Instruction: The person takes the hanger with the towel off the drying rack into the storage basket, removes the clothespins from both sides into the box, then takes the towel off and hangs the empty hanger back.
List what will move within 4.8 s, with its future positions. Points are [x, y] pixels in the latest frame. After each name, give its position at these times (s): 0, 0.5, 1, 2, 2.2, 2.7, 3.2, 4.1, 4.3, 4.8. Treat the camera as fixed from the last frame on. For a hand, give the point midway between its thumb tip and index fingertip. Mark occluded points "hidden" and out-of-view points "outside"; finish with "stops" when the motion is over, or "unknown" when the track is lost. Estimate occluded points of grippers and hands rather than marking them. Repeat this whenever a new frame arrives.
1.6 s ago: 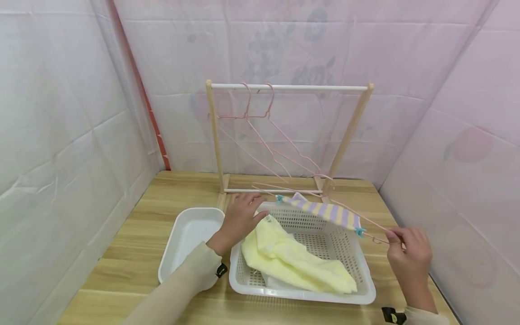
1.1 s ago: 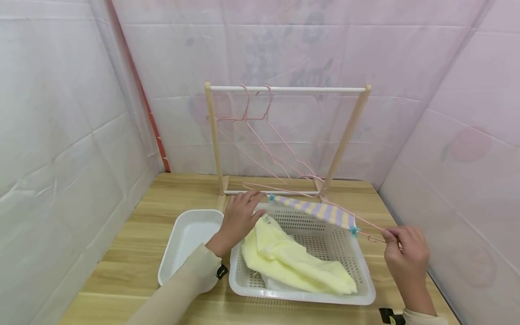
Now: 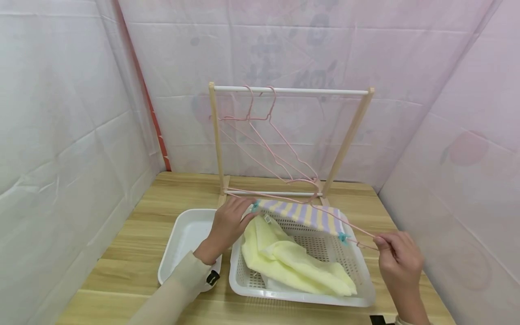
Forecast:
pink wire hanger: [310, 202] [312, 204] [306, 206] [298, 207] stops
purple and yellow striped towel: [301, 215] [299, 222] [295, 225] stops
teal clothespin: [255, 205] [252, 218] [250, 224] [223, 225] [210, 227] hidden hidden hidden hidden hidden
teal clothespin: [343, 237] [344, 247] [340, 252] [336, 250] stops
left hand: [265, 210] [263, 222] [261, 228] [229, 220] [217, 222] [205, 253] [207, 262] [211, 253] [215, 249] [231, 243]
right hand: [389, 242] [388, 243] [379, 244] [375, 244] stops

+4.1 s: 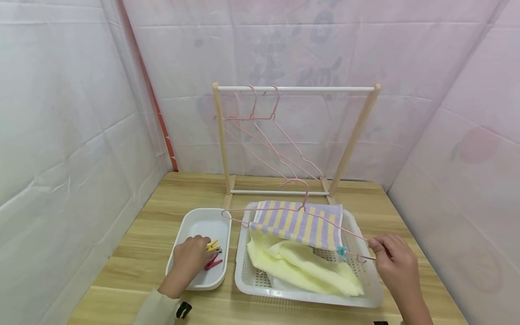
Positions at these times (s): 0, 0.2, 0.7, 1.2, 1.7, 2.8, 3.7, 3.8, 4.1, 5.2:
left hand: [217, 252] [221, 248] [237, 242] [261, 239] [286, 238] [348, 255] stops
right hand: [381, 247] [382, 247] [381, 247] [382, 248] [378, 247] [371, 245] stops

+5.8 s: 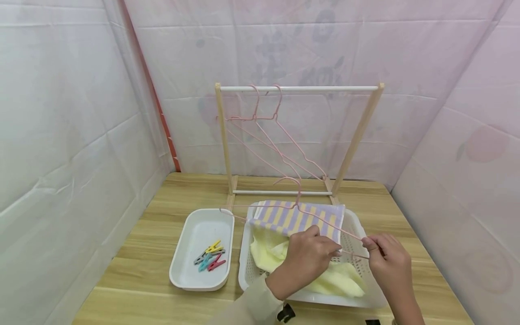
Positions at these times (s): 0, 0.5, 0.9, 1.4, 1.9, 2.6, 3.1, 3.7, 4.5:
teal clothespin: [332, 251] [326, 249] [322, 248] [285, 233] [258, 236] [222, 239] [217, 249] stops
left hand: [352, 255] [347, 252] [336, 250] [299, 236] [271, 236] [232, 241] [222, 250] [225, 254] [234, 248]

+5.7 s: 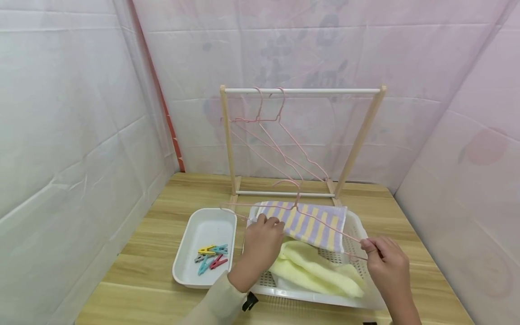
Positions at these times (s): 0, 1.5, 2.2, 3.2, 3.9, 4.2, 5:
pink wire hanger: [296, 206] [300, 200] [300, 193] [304, 187] [301, 187] [300, 188] [298, 192]
purple and yellow striped towel: [303, 224] [308, 223] [304, 224] [304, 245] [309, 249] [310, 250] [312, 254]
left hand: [290, 234] [309, 236] [311, 248] [301, 281] [311, 242] [312, 231] [307, 248]
right hand: [375, 249] [379, 243] [378, 237] [381, 233] [378, 234] stops

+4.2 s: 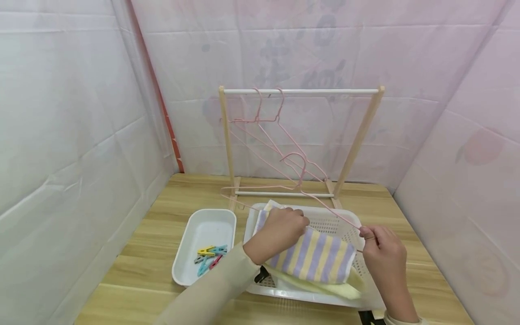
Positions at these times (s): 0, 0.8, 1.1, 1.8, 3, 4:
pink wire hanger: [299, 188] [297, 192] [292, 195] [296, 193] [341, 159] [393, 114]
purple and yellow striped towel: [310, 250] [312, 254] [313, 256] [303, 254] [298, 251] [297, 250]
left hand: [312, 231] [306, 249] [310, 262] [287, 274] [290, 279] [291, 282]
right hand: [374, 234] [374, 234] [370, 235] [373, 232] [412, 218] [456, 189]

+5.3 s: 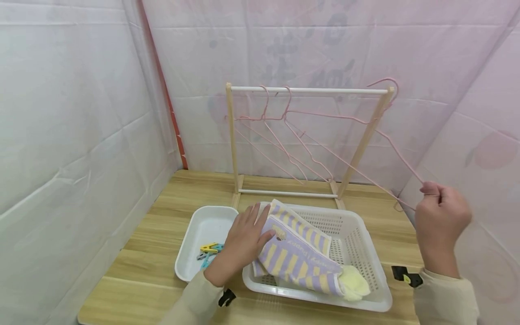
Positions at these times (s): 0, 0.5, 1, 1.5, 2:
pink wire hanger: [374, 125] [353, 118] [332, 115] [320, 118] [321, 118]
right hand: [444, 186] [420, 171] [395, 157] [382, 156] [378, 158]

